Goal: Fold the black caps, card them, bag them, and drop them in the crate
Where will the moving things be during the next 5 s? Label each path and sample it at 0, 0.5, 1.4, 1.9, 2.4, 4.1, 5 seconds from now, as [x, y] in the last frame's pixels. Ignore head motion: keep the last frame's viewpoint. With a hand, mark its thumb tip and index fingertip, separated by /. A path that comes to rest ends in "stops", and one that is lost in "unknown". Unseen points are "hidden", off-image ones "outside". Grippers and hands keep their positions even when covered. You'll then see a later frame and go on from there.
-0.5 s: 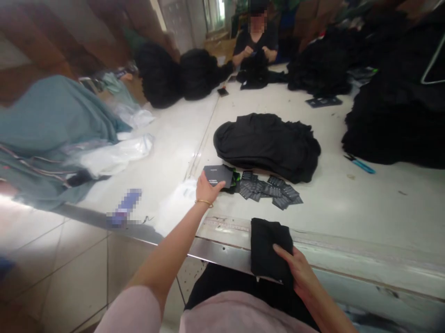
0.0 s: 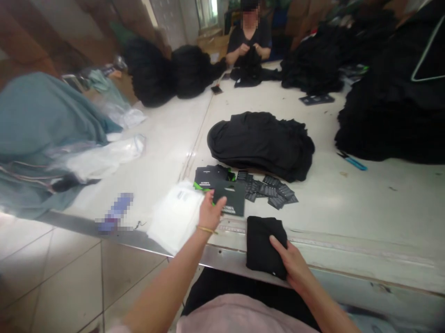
black cap: [266, 245] [288, 246] [269, 254] [271, 250] [267, 278] hidden hidden
black and green card: [229, 202] [281, 238] [263, 245] [265, 243] [263, 259] hidden hidden
small dark label: hidden [241, 186] [268, 253] [270, 250] [271, 267] hidden hidden
frosted plastic bag: hidden hidden [177, 221] [179, 216] [235, 235] [264, 257] [319, 293]
left hand: [225, 198]/[219, 193] [245, 194]/[244, 185] [210, 220]/[211, 214] [189, 208]/[189, 209] [255, 252]/[256, 238] [274, 264]/[276, 236] [321, 232]/[317, 231]
right hand: [268, 235]/[265, 232] [290, 240]/[290, 234] [269, 248]/[268, 241] [271, 247]/[271, 238] [270, 261]/[263, 255] [272, 245]/[263, 243] [319, 274]/[314, 257]

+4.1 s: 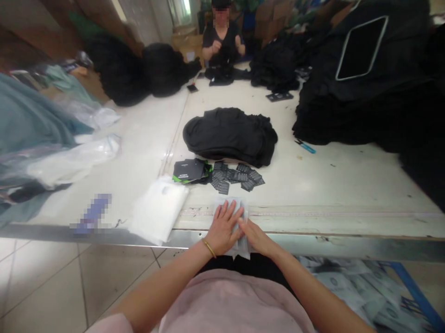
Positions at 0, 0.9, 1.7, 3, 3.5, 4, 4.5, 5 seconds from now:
frosted plastic bag: [232, 227] [272, 245] hidden hidden hidden hidden hidden hidden
black cap: hidden hidden hidden [242, 155] [243, 219] [242, 214] [259, 208] [257, 208]
left hand: [244, 234]/[245, 211] [277, 202]/[276, 203] [221, 191]/[223, 183] [195, 171]/[196, 170] [203, 216]/[203, 224] [213, 204]/[215, 200] [234, 211]/[234, 211] [249, 200]/[252, 200]
right hand: [241, 218]/[235, 219] [276, 234]/[275, 224] [372, 277]/[373, 272] [310, 165]/[304, 159] [283, 188]/[282, 186] [238, 224]/[234, 210] [261, 215]/[256, 215] [262, 230]/[261, 218]

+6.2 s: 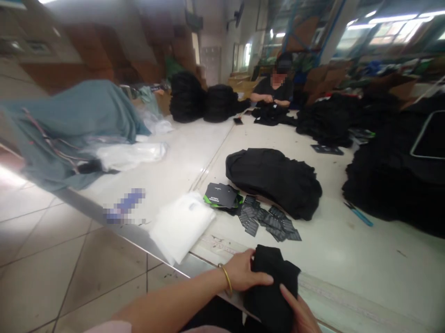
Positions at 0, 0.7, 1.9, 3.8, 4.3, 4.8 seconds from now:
black cap: [271, 285] [265, 265] [275, 287] hidden [275, 302] hidden
black and green card: [222, 194] [244, 224] [281, 281] hidden [265, 290] hidden
frosted plastic bag: hidden hidden [185, 225] [248, 264] [248, 252] [260, 271]
left hand: [268, 268]/[261, 245] [238, 224]/[233, 218] [271, 286]/[277, 272] [243, 298]/[257, 285] [249, 290]/[275, 279] [265, 294]/[270, 263]
right hand: [286, 284]/[275, 274] [273, 257]/[266, 252] [280, 276]/[272, 269] unknown

